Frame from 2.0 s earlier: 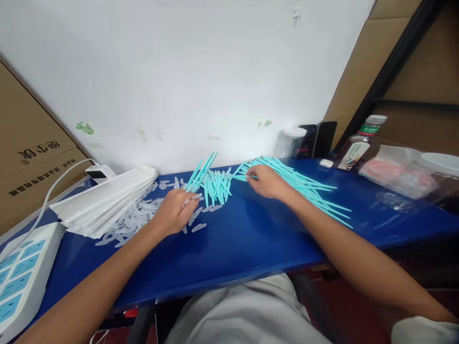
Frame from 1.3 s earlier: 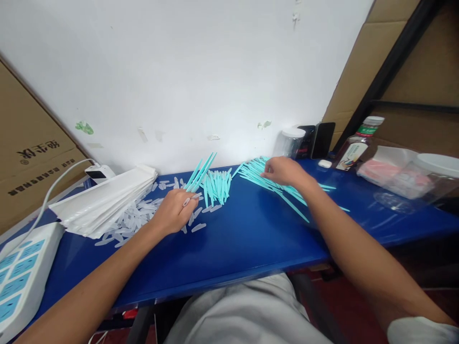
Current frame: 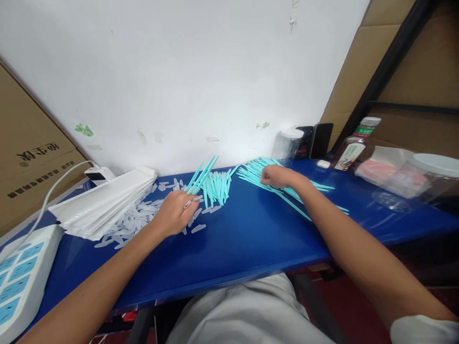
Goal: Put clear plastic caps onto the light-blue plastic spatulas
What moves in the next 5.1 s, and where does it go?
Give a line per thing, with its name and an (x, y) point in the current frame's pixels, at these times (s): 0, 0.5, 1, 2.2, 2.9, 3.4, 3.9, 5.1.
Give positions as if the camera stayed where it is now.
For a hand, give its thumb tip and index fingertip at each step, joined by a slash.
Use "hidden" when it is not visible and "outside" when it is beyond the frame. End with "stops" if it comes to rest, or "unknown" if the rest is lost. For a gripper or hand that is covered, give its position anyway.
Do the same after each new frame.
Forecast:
bunch of light-blue spatulas: (201, 176) (199, 177) (194, 173) (190, 177) (204, 181) (206, 183) (204, 178) (205, 175)
light-blue plastic spatula: hidden (243, 172) (217, 193) (214, 195) hidden hidden hidden hidden
light-blue plastic spatula: hidden (244, 157) (217, 174) (210, 175) (219, 187) (216, 192) (216, 194) hidden
left hand: (196, 199)/(187, 214) (195, 198)/(186, 212) (194, 199)/(187, 210) (192, 201)/(186, 207) (200, 199)/(190, 213) (202, 203)/(192, 216) (199, 204)/(191, 215) (196, 210)/(188, 222)
right hand: (262, 184)/(267, 185) (255, 167)/(259, 171) (238, 186)/(238, 185) (228, 187)/(232, 188) (240, 178)/(236, 178) (237, 182)/(234, 183) (248, 157)/(245, 167) (259, 188)/(267, 189)

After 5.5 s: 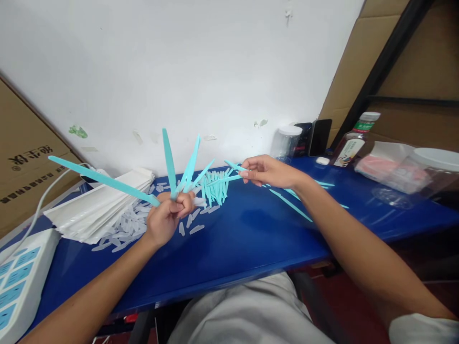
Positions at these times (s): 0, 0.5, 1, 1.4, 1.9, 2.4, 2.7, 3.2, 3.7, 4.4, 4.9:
bunch of light-blue spatulas: (185, 174) (186, 174) (192, 175) (188, 174) (198, 177) (202, 179) (204, 180) (213, 190) (183, 172) (179, 174) (180, 175)
light-blue plastic spatula: (229, 179) (222, 189) (216, 195) (225, 193) (230, 204) (232, 209) (232, 211) (241, 226) (219, 191) hidden hidden
light-blue plastic spatula: (237, 167) (244, 167) (236, 174) (237, 168) (217, 186) (218, 191) (218, 195) (220, 206) (210, 174) hidden hidden
left hand: (180, 204)/(173, 215) (183, 203)/(176, 214) (187, 205)/(180, 218) (186, 205)/(178, 217) (192, 211)/(183, 222) (193, 212)/(182, 224) (194, 214)/(183, 226) (201, 222)/(188, 233) (178, 200)/(167, 213) (172, 195)/(161, 203) (171, 195)/(158, 203)
right hand: (242, 179)/(243, 180) (244, 186)/(239, 181) (234, 194)/(230, 188) (236, 163)/(227, 179) (230, 182)/(229, 187) (232, 187)/(228, 189) (232, 189)/(228, 191) (231, 205)/(226, 204) (252, 167)/(257, 170) (257, 182)/(262, 185) (241, 174)/(244, 175)

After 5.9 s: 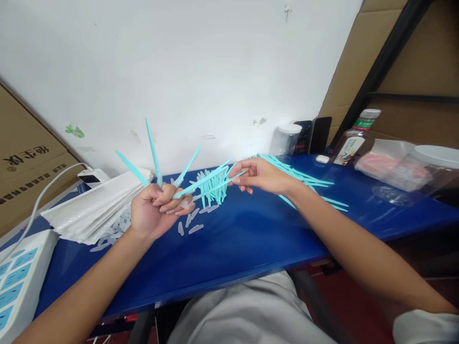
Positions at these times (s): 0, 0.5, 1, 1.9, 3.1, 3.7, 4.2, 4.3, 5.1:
bunch of light-blue spatulas: (181, 176) (184, 177) (183, 174) (179, 175) (173, 173) stops
light-blue plastic spatula: (219, 186) (215, 192) (214, 189) (209, 181) hidden hidden hidden hidden hidden
pair of light-blue spatulas: hidden hidden hidden (266, 163) (227, 171) (212, 179) stops
left hand: (170, 198)/(154, 206) (170, 201)/(155, 207) (172, 199)/(157, 210) (169, 197)/(156, 205) (164, 191)/(154, 198) stops
right hand: (232, 184)/(230, 180) (225, 192)/(220, 190) (269, 180)/(273, 177) (271, 167)/(277, 173) (250, 175)/(245, 176) (240, 175)/(230, 174) stops

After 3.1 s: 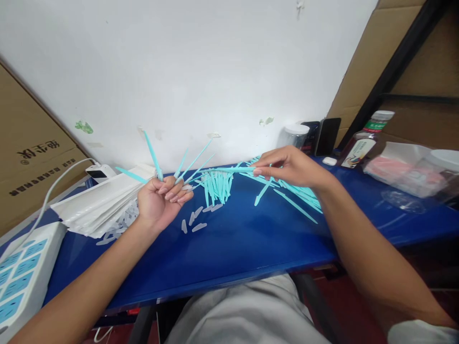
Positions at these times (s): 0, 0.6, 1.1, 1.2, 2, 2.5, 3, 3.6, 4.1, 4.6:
pair of light-blue spatulas: (233, 170) (217, 178) (217, 174) (217, 174) (217, 175) (216, 175) (215, 180) (214, 179) (212, 186) (211, 183)
right hand: (257, 175)/(251, 175) (246, 175)/(236, 173) (248, 172)/(238, 169) (248, 171)/(238, 169) (248, 172)/(237, 170) (248, 171)/(237, 169) (243, 177)/(231, 175) (240, 172)/(239, 174) (231, 178)/(232, 180) (232, 173)/(233, 179)

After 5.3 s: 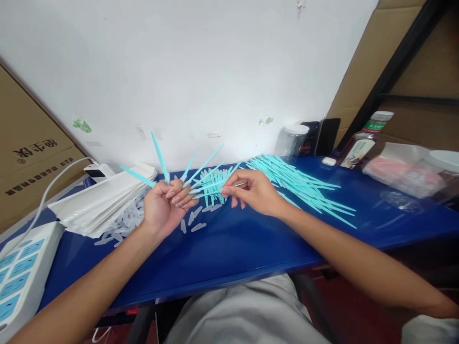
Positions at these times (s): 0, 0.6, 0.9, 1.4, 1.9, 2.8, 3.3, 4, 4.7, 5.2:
bunch of light-blue spatulas: (186, 174) (177, 168) (201, 179) (222, 203) (231, 213) (237, 218) (237, 219) (236, 218) (221, 199) (234, 210)
pair of light-blue spatulas: (209, 190) (213, 190) (222, 200) hidden hidden hidden hidden hidden hidden hidden
light-blue plastic spatula: (260, 194) (260, 194) (263, 191) (250, 158) hidden hidden hidden (223, 203) (211, 177) hidden
left hand: (178, 191)/(166, 199) (170, 190)/(155, 200) (194, 212)/(187, 229) (208, 229)/(209, 231) (215, 237)/(211, 237) (219, 246)/(214, 242) (220, 247)/(214, 243) (220, 247)/(215, 242) (209, 228)/(205, 228) (215, 246)/(211, 245)
right hand: (222, 191)/(225, 192) (252, 174)/(260, 178) (266, 191)/(259, 186) (255, 159)/(256, 162) (242, 176)/(238, 173) (239, 175)/(238, 176) (242, 176)/(242, 177) (227, 197)/(229, 199) (251, 158)/(240, 155) (239, 186)/(228, 196)

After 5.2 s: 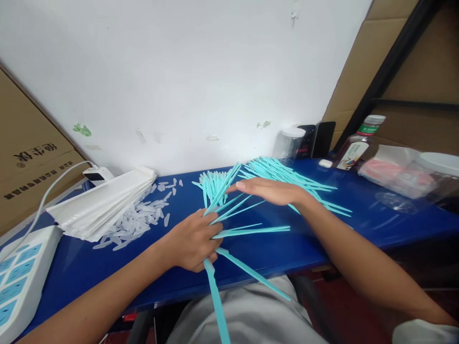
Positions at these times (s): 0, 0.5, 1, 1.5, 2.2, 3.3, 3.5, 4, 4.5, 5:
bunch of light-blue spatulas: (233, 212) (238, 214) (234, 219) (233, 222) (249, 191) (230, 212) (232, 216) (235, 175) (217, 186) (212, 188)
left hand: (215, 248)/(210, 247) (215, 246)/(212, 245) (218, 245)/(214, 243) (217, 242)/(212, 241) (205, 226)/(202, 230) (182, 198)/(182, 204) (182, 198)/(182, 205) (178, 192)/(179, 199) (181, 192)/(186, 194) (182, 196)/(187, 200)
right hand: (237, 188)/(227, 198) (252, 223)/(242, 210) (246, 229)/(244, 223) (244, 248)/(242, 227) (256, 203)/(265, 208) (245, 224)/(254, 217) (250, 226)/(258, 218) (240, 191)/(250, 193) (218, 180)/(222, 185) (221, 203)/(226, 198)

